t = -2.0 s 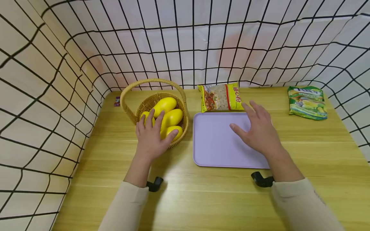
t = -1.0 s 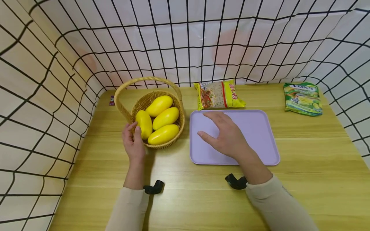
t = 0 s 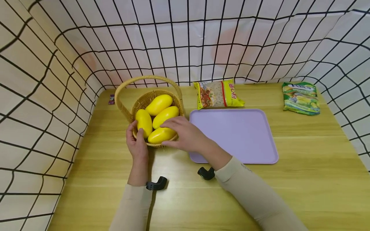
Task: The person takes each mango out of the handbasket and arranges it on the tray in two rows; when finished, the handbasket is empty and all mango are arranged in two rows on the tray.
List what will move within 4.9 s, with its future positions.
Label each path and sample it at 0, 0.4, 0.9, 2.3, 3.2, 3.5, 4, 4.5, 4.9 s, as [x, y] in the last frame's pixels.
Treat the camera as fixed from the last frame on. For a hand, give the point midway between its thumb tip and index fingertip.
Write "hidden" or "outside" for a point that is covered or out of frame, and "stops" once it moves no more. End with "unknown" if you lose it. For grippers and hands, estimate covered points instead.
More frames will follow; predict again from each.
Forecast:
yellow mango: [162, 135] [160, 134] hidden [160, 134] [160, 134] [158, 132] [161, 126] [170, 126] [180, 129]

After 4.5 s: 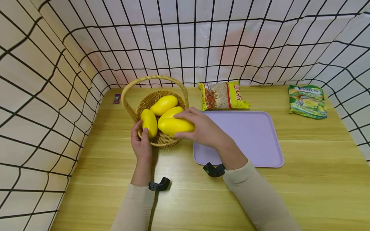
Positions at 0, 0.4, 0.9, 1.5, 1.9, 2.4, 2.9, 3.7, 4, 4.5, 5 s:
yellow mango: [177, 127] [186, 130] [196, 126] [206, 122] [210, 119] [210, 118] [203, 120] stops
right hand: [177, 127] [187, 129] [197, 124] [210, 114] [217, 110] [218, 108] [210, 109] [207, 111] stops

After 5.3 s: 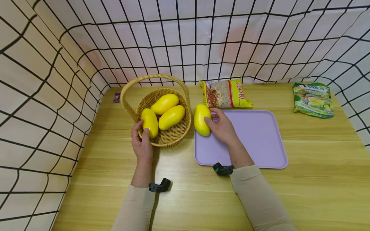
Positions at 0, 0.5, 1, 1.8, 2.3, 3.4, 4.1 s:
yellow mango: [172, 117] [172, 117] [172, 117] [172, 117] [169, 120] [167, 127] [168, 130]
right hand: [209, 113] [210, 113] [212, 107] [173, 127] [164, 123] [164, 127] [166, 131]

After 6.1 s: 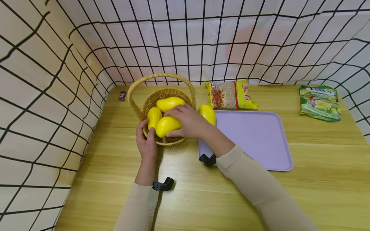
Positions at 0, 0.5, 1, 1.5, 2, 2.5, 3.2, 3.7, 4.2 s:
yellow mango: [169, 126] [181, 127] [201, 131] [221, 124] [241, 120] [256, 121] [264, 123] [258, 122] [259, 122]
right hand: [169, 125] [180, 125] [203, 125] [224, 117] [246, 106] [258, 108] [265, 110] stops

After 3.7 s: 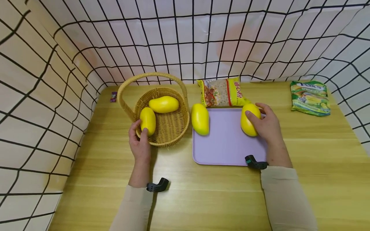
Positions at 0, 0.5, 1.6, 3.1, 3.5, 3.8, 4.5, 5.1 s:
right hand: [254, 106] [255, 108] [258, 106] [172, 122] [154, 115] [150, 116] [147, 116] [146, 116]

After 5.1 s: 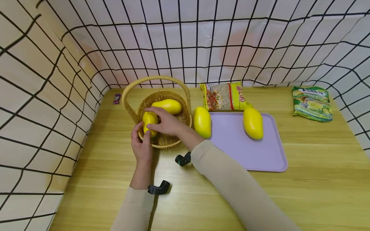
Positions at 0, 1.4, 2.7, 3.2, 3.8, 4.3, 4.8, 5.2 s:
yellow mango: [150, 123] [152, 122] [166, 125] [178, 135] [200, 145] [209, 153] [205, 152] [205, 151]
right hand: [149, 118] [150, 116] [172, 114] [178, 125] [196, 138] [207, 145] [206, 142] [206, 141]

